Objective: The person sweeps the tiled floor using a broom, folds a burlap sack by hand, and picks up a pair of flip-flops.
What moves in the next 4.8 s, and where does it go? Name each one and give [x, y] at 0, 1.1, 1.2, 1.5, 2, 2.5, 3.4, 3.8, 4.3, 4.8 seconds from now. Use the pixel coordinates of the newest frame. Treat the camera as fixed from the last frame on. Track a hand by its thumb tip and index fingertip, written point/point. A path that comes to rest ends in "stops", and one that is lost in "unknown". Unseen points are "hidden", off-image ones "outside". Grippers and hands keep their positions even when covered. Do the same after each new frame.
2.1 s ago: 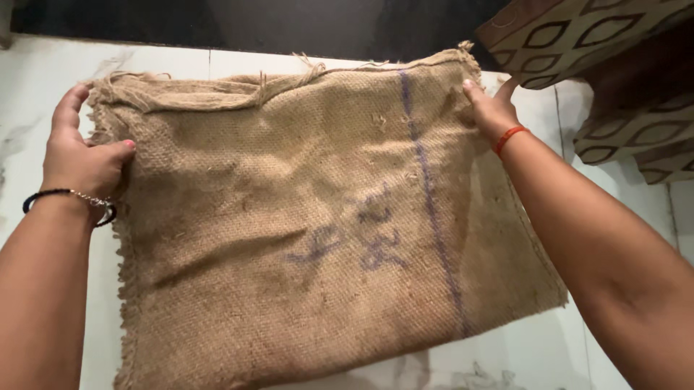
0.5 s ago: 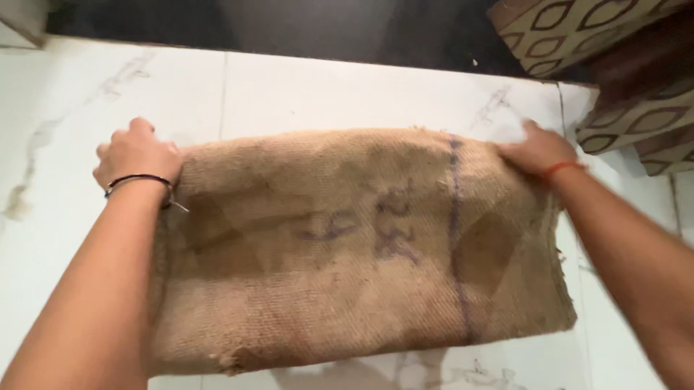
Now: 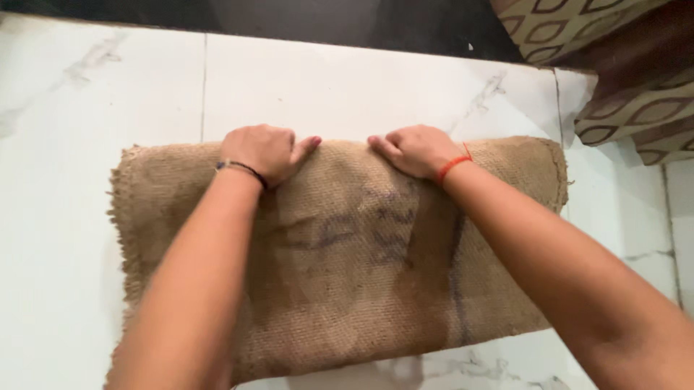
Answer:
burlap sack: [342, 251] [344, 166] [344, 163] [328, 158] [326, 143] [331, 147] [340, 147] stops
left hand: [317, 140]/[285, 151] [161, 83]/[114, 48] [158, 83]/[106, 45] [341, 126]/[346, 84] [233, 161]/[204, 120] [257, 232]/[226, 188] unknown
right hand: [370, 143]/[385, 150] [517, 68]/[548, 41] [512, 59]/[549, 29] [346, 134]/[352, 95] [473, 167]/[495, 124] [461, 204]/[482, 164] unknown

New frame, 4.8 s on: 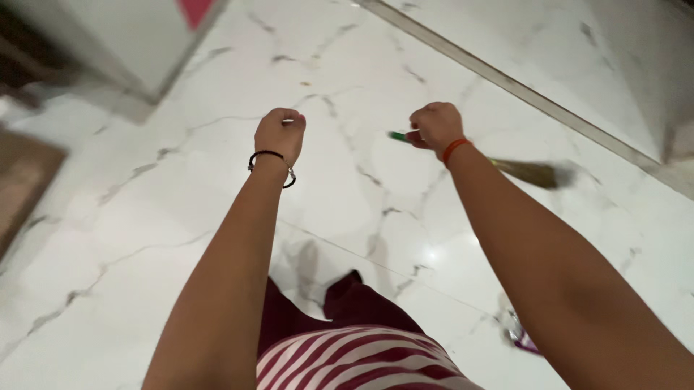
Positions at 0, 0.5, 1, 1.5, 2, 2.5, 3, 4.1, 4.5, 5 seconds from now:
grass broom with green handle: [488, 163] [488, 163] [488, 163] [488, 163] [488, 163] [500, 171] [557, 146] [472, 135] [173, 179] [268, 218]
left hand: [301, 120]/[297, 121] [437, 119]/[430, 122] [433, 97]/[427, 99] [408, 114]/[403, 115] [384, 134]/[380, 133] [404, 129]/[400, 131] [453, 70]/[450, 76] [271, 215]/[270, 212] [93, 303]/[99, 297] [84, 334]/[89, 329]
right hand: [412, 117]/[410, 122] [566, 142]/[553, 150] [536, 110]/[528, 119] [463, 119]/[472, 121] [420, 133]/[428, 139] [458, 154]/[472, 158] [526, 128]/[535, 138] [413, 184]/[424, 179] [222, 290]/[222, 241] [280, 298]/[286, 270]

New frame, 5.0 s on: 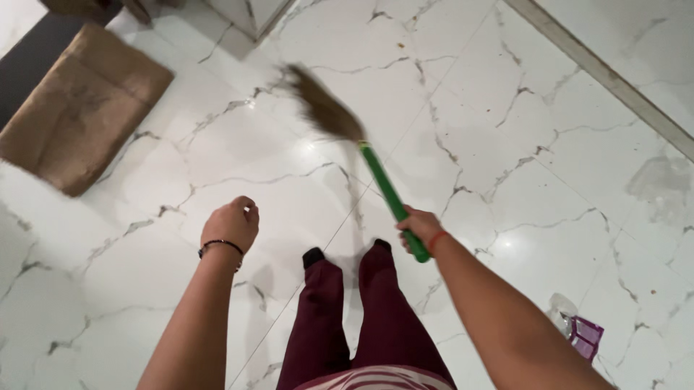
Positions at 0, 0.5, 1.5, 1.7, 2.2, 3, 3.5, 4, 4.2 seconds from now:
grass broom with green handle: [371, 159] [404, 104] [571, 247] [481, 206] [446, 298] [377, 297] outside [379, 330] [323, 340]
left hand: [253, 210]/[251, 209] [277, 164]/[277, 166] [381, 286]/[374, 280] [361, 286]/[354, 281] [341, 321]/[334, 312] [356, 362]/[352, 344] outside outside outside
right hand: [398, 225]/[400, 204] [387, 201]/[405, 169] [520, 308]/[531, 285] [473, 327]/[469, 296] outside/[464, 380] outside outside outside outside

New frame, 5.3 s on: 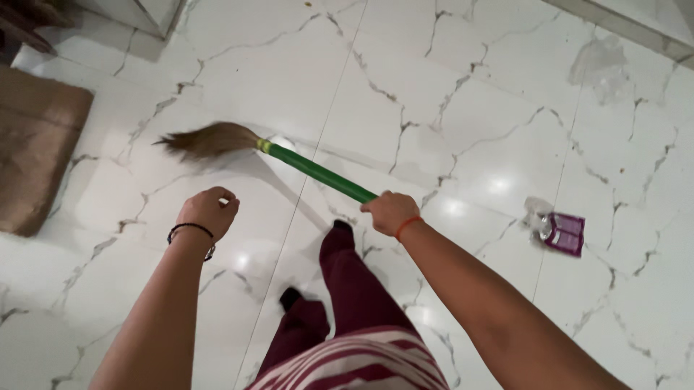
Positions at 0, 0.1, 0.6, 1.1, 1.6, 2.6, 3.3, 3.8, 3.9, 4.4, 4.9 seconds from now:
grass broom with green handle: [282, 155] [321, 137] [471, 70] outside outside outside outside outside outside outside [474, 22]
left hand: [235, 201]/[232, 200] [247, 184]/[243, 184] [264, 121]/[259, 122] [159, 65]/[159, 70] outside/[91, 4] outside outside outside outside outside outside
right hand: [387, 215]/[365, 209] [407, 204]/[388, 200] [439, 126]/[435, 121] [303, 64]/[285, 63] [212, 14]/[203, 8] outside outside outside outside outside [437, 45]/[437, 46]

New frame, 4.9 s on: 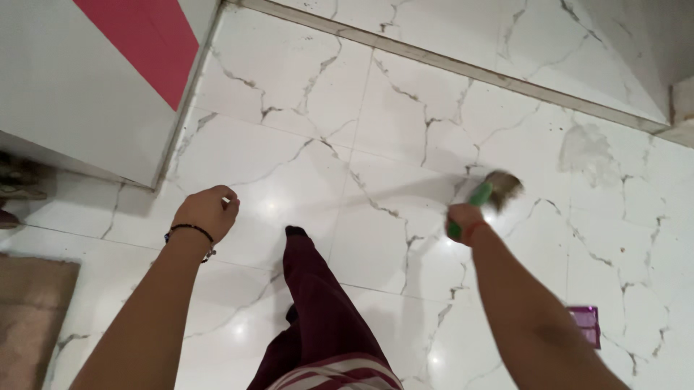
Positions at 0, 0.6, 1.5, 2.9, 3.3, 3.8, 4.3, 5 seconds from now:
grass broom with green handle: [481, 194] [320, 220] [439, 297] outside outside outside outside outside
purple foil wrapper: [584, 324] [584, 324] [584, 324] [584, 324] outside outside stops
small whitish plastic scrap: [551, 301] [551, 301] [551, 301] [551, 301] outside [659, 325] stops
left hand: [234, 204]/[232, 203] [287, 239]/[281, 234] [427, 313]/[418, 306] outside outside outside outside outside
right hand: [446, 214]/[446, 212] [403, 314]/[386, 305] outside/[505, 376] outside outside outside outside outside

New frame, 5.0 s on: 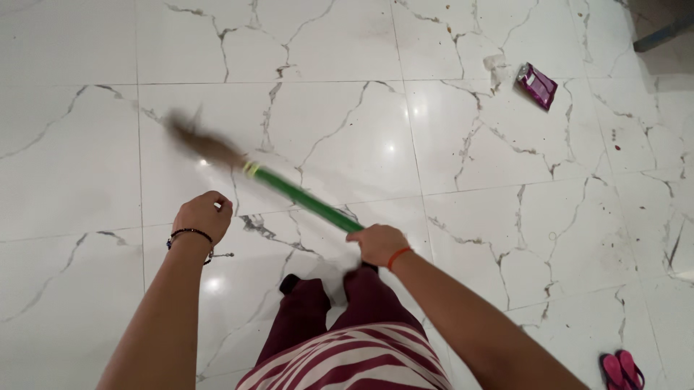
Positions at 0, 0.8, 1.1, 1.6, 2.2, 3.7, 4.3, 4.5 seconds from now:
grass broom with green handle: [267, 178] [502, 151] [382, 193] [461, 257] [420, 336] [588, 366] [587, 310] [529, 348]
left hand: [227, 206]/[224, 209] [333, 236]/[326, 238] [349, 271]/[342, 272] [354, 329]/[344, 327] outside outside [539, 389]/[522, 383] [523, 356]/[507, 351]
right hand: [367, 246]/[347, 240] [487, 233]/[483, 211] [487, 271]/[461, 261] [528, 311]/[508, 300] outside outside outside/[619, 379] [628, 383]/[592, 372]

